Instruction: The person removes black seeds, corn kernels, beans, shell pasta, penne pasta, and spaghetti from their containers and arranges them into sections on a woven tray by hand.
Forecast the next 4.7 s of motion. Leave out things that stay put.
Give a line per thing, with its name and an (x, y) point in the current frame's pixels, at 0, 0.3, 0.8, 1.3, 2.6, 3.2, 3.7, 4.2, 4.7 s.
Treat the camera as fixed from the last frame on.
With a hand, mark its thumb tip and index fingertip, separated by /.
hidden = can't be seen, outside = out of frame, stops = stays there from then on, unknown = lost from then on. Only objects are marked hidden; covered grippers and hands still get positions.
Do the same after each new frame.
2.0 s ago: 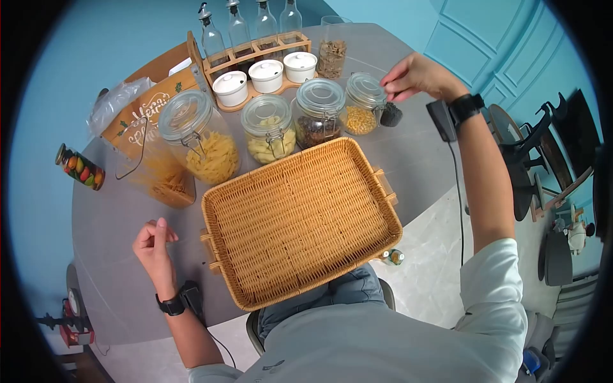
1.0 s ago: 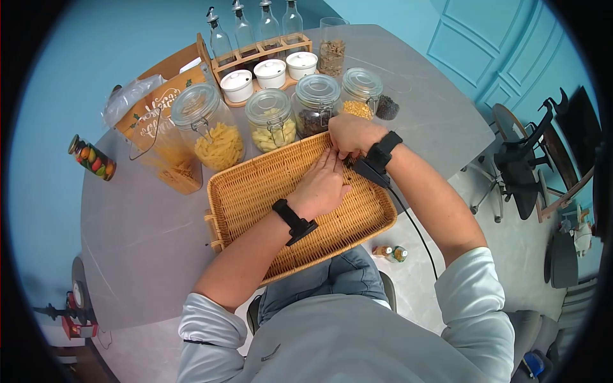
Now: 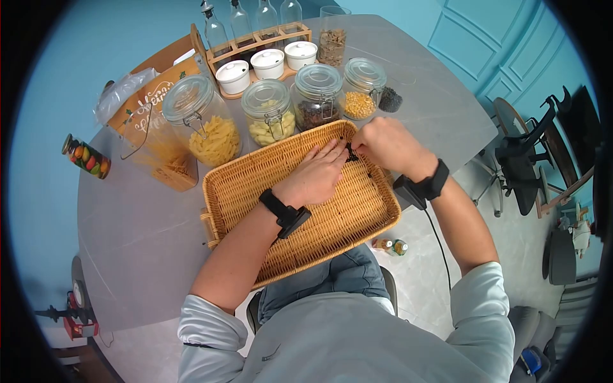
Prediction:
glass lid of the corn jar: (365, 74) (365, 74) (365, 74) (365, 74) (369, 71) (348, 43) stops
left hand: (338, 175)/(344, 149) (337, 186)/(341, 163) (344, 186)/(348, 157) (347, 184)/(345, 156) (361, 88)/(374, 73) (341, 36)/(333, 29) (345, 44)/(338, 33) (338, 101)/(357, 85) (333, 106)/(357, 86)
right hand: (363, 146)/(363, 147) (372, 179)/(374, 178) (367, 153)/(367, 152) (365, 156)/(364, 155) (403, 87)/(395, 81) (376, 97)/(378, 88) (375, 96)/(381, 90) (362, 93)/(359, 84) (364, 107)/(364, 107)

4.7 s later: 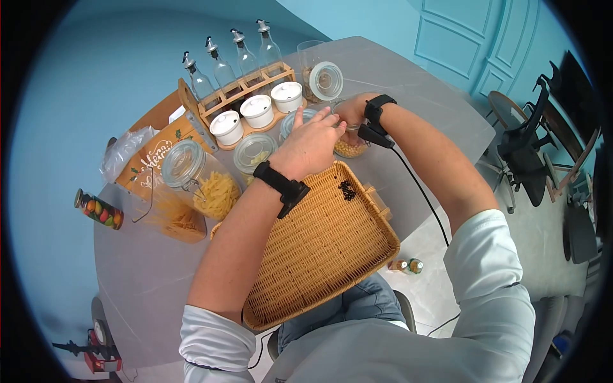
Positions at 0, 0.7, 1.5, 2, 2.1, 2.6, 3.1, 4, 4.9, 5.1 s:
pinch of corn kernels: hidden (339, 156) (328, 199) stops
glass lid of the bean jar: (297, 124) (297, 124) (297, 124) (297, 124) (297, 124) (297, 124) (305, 127) (304, 119) (283, 105) (283, 110)
left hand: (321, 150)/(341, 125) (306, 194)/(317, 180) (330, 226)/(322, 202) (325, 222)/(315, 196) (328, 223)/(317, 196) (308, 180)/(308, 171) (286, 152)/(305, 126) (293, 133)/(292, 118) (270, 103)/(268, 102) (272, 108)/(268, 111)
right hand: (353, 143)/(354, 142) (340, 153)/(334, 148) (330, 189)/(326, 187) (334, 181)/(325, 182) (335, 182)/(325, 183) (322, 159)/(330, 158) (323, 157)/(331, 166) (331, 148)/(319, 140) (317, 153)/(317, 144) (317, 153)/(317, 145)

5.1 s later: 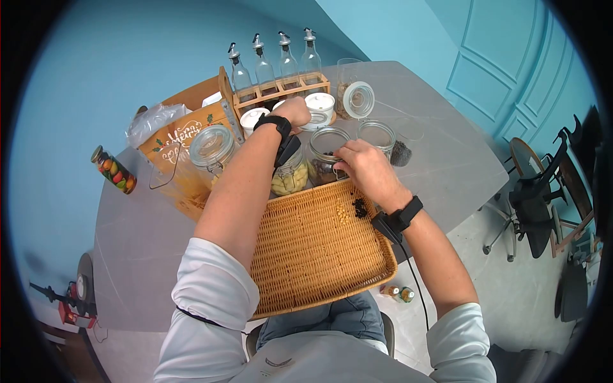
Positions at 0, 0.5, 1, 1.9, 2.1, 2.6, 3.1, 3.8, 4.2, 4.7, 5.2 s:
pinch of dark beans: hidden hidden hidden hidden (328, 148) (320, 214) (322, 216) stops
left hand: (304, 115)/(300, 117) (301, 130)/(300, 132) (297, 172)/(314, 148) (297, 175)/(315, 145) (297, 177)/(316, 146) (304, 221)/(306, 213) (315, 243)/(312, 224) (308, 239)/(306, 227) (316, 249)/(317, 223) (312, 236)/(312, 221) (264, 181)/(277, 150)
right hand: (339, 165)/(341, 158) (340, 166)/(339, 154) (335, 154)/(329, 151) (331, 153)/(330, 150) (332, 147)/(327, 144) (319, 213)/(315, 210) (328, 213)/(321, 205) (337, 211)/(331, 207) (334, 205)/(328, 199) (327, 199)/(325, 195) (292, 184)/(302, 185)

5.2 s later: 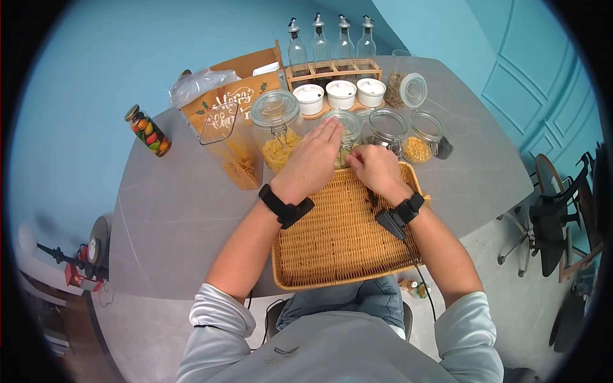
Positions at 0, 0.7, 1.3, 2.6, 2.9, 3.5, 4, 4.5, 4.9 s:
handful of pale shell pasta: hidden hidden hidden hidden hidden (334, 137) (344, 130) (347, 195) (351, 199)
left hand: (323, 151)/(339, 123) (321, 153)/(339, 124) (316, 164)/(326, 143) (313, 165)/(333, 139) (312, 165)/(334, 141) (307, 168)/(333, 141) (306, 169)/(330, 143) (334, 221)/(339, 214) (335, 222)/(341, 213)
right hand: (348, 158)/(356, 161) (365, 141)/(353, 135) (356, 126)/(351, 108) (336, 156)/(329, 139) (334, 156)/(330, 146) (332, 137)/(335, 131) (342, 148)/(349, 143) (349, 212)/(348, 199) (362, 201)/(349, 182)

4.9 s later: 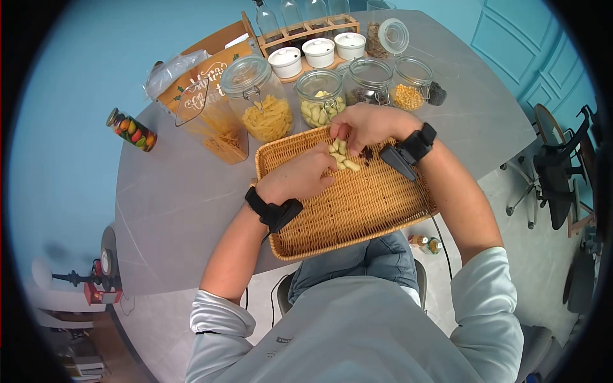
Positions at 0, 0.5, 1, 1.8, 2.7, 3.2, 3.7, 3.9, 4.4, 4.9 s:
glass lid of the penne jar: (246, 75) (246, 75) (246, 75) (244, 72) (247, 40) hidden hidden hidden hidden hidden
handful of penne: hidden hidden hidden hidden hidden hidden hidden hidden (266, 96) (243, 67)
left hand: (329, 181)/(333, 172) (322, 179)/(327, 169) (299, 158)/(304, 143) (221, 113)/(222, 82) (220, 121)/(225, 88) (219, 123)/(227, 89) (218, 123)/(227, 89) (219, 122)/(228, 88) (218, 126)/(230, 90) (217, 128)/(231, 91)
right hand: (354, 156)/(338, 137) (360, 154)/(354, 141) (342, 153)/(345, 147) (264, 80)/(259, 76) (249, 30)/(251, 34) (235, 58)/(239, 56) (255, 105)/(259, 87) (251, 109)/(255, 89) (256, 99)/(258, 90) (238, 79)/(249, 77)

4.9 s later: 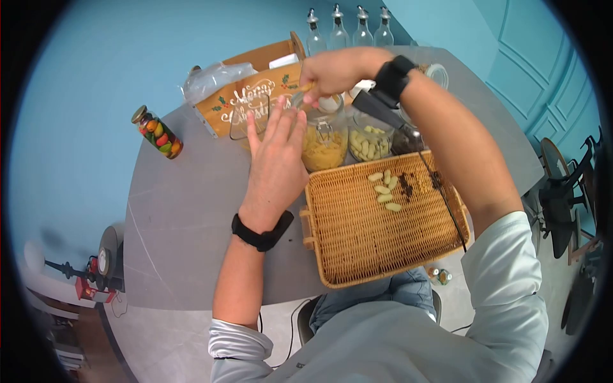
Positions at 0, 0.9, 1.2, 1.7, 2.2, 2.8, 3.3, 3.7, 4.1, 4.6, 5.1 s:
handful of penne: (306, 91) (343, 194) (343, 197) (343, 197) (343, 197) (343, 197) (343, 197) (343, 197) (343, 197) hidden hidden
tall clear spaghetti container: (251, 134) (251, 134) (251, 134) (251, 134) (251, 134) (265, 152) (269, 165) (273, 192) (271, 194) (279, 181) (285, 172)
left hand: (282, 150)/(302, 115) (282, 152)/(302, 114) (322, 185)/(323, 174) (359, 233)/(360, 228) (326, 193)/(320, 185) (242, 167)/(237, 163) (263, 209)/(257, 206) (275, 233)/(266, 210) (242, 198)/(230, 195) (248, 172)/(242, 174) (254, 170)/(251, 171)
right hand: (306, 103)/(315, 103) (358, 190)/(340, 180) (373, 188)/(372, 182) (354, 185)/(353, 177) (347, 176)/(347, 170) (261, 122)/(249, 121) (260, 127)/(264, 121) (276, 168)/(275, 163) (284, 179)/(277, 174) (301, 192)/(285, 186) (300, 206)/(305, 205)

